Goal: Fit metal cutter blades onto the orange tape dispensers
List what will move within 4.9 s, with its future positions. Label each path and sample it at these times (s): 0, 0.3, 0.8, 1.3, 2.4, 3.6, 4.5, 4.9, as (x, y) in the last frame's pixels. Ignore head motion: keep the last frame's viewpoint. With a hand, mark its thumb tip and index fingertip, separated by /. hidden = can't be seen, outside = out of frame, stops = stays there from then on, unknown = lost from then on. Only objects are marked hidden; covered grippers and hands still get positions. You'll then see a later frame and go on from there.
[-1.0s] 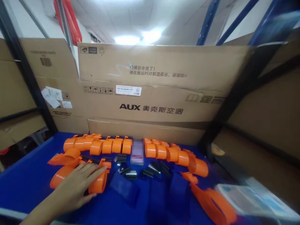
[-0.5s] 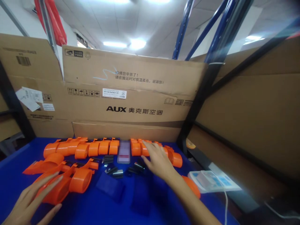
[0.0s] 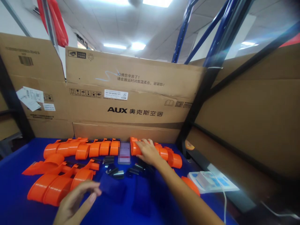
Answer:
orange tape dispenser: (135, 147) (135, 140) (108, 159) (111, 160) (120, 174) (121, 176) (123, 176) (126, 180)
silver metal cutter blade: hidden hidden hidden hidden (137, 147) (127, 146) (127, 147) hidden
glossy black cutter piece: hidden hidden hidden hidden hidden hidden (137, 153) (131, 154)
left hand: (99, 187)/(102, 178) (119, 147)/(121, 141) (109, 144)/(119, 148) (111, 142)/(120, 150) (125, 149)/(122, 147) (124, 150)/(121, 146) (125, 152)/(121, 147) (129, 159)/(126, 151)
right hand: (139, 154)/(136, 142) (137, 153)/(137, 135) (130, 164)/(127, 163) (128, 174)/(125, 173) (140, 147)/(140, 148) (139, 156)/(135, 154) (137, 156)/(135, 151) (134, 157)/(131, 148)

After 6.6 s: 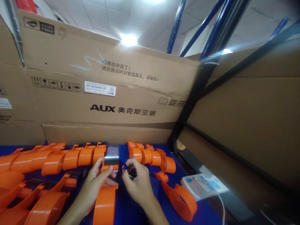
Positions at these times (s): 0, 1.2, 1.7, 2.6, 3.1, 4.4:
orange tape dispenser: (105, 200) (107, 202) (109, 211) (105, 201) (103, 205) (117, 195)
glossy black cutter piece: (112, 161) (113, 162) (115, 171) (107, 160) (107, 162) hidden
left hand: (113, 164)/(110, 158) (114, 168)/(111, 156) (120, 173)/(123, 163) (108, 160)/(116, 160) (110, 162)/(119, 164) (113, 170)/(113, 158)
right hand: (126, 168)/(126, 169) (127, 165)/(126, 162) (119, 168)/(121, 164) (132, 187)/(127, 188) (135, 182)/(133, 185) (120, 174)/(122, 157)

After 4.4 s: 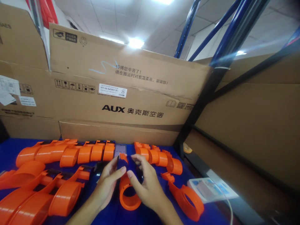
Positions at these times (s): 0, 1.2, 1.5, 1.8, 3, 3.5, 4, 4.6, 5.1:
orange tape dispenser: (129, 189) (131, 188) (132, 188) (124, 166) outside hidden outside outside outside
orange tape dispenser: (27, 156) (27, 156) (27, 156) (27, 156) (27, 156) (27, 156) (27, 156) (17, 163) (107, 212)
left hand: (124, 166)/(124, 155) (125, 169)/(125, 156) (125, 169)/(124, 153) (124, 173)/(123, 152) outside/(105, 208) outside outside (11, 156)/(20, 148) (104, 202)/(112, 191)
right hand: (131, 170)/(133, 155) (132, 171)/(134, 157) (132, 172)/(133, 157) (129, 180)/(135, 157) (128, 191)/(124, 172) (150, 193)/(136, 182) (160, 191)/(142, 190) (173, 195)/(154, 194) (135, 166)/(128, 159)

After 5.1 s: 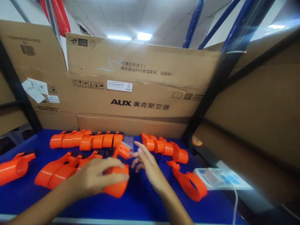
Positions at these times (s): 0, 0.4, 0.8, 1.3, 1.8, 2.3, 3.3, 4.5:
orange tape dispenser: (116, 178) (137, 167) (119, 168) (120, 169) (121, 171) (121, 172) (123, 167) (125, 169)
left hand: (114, 171)/(120, 164) (131, 147)/(132, 137) (124, 145)/(125, 144) (124, 145)/(125, 144) (126, 145)/(126, 141) (127, 146)/(127, 142) (124, 143)/(122, 139) (126, 144)/(125, 140)
right hand: (139, 149)/(135, 144) (145, 140)/(142, 145) (150, 156)/(144, 154) (147, 160)/(148, 162) (143, 159)/(143, 158) (144, 157)/(146, 159) (147, 152)/(144, 150) (144, 159)/(140, 155)

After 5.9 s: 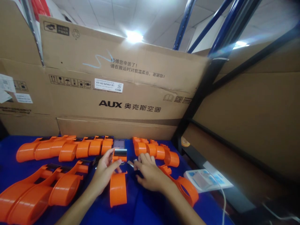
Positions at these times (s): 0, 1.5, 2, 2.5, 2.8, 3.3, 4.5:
orange tape dispenser: (118, 186) (119, 191) (120, 189) (120, 190) (122, 192) (122, 193) (124, 195)
glossy black cutter piece: (120, 153) (121, 155) (119, 153) (119, 154) (119, 154) (118, 156) (121, 159)
right hand: (139, 173)/(136, 169) (128, 162)/(132, 163) (128, 163)/(129, 159) (132, 164)/(129, 157) (131, 164)/(129, 159) (132, 165)/(130, 158) (127, 152)/(123, 159)

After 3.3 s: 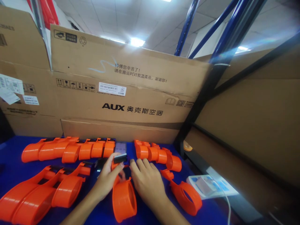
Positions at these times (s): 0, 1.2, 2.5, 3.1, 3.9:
orange tape dispenser: (124, 197) (126, 199) hidden (129, 185) (119, 159)
right hand: (134, 168)/(132, 162) (129, 155)/(125, 162) (134, 154)/(130, 155) (129, 165)/(128, 152) (128, 174)/(131, 155)

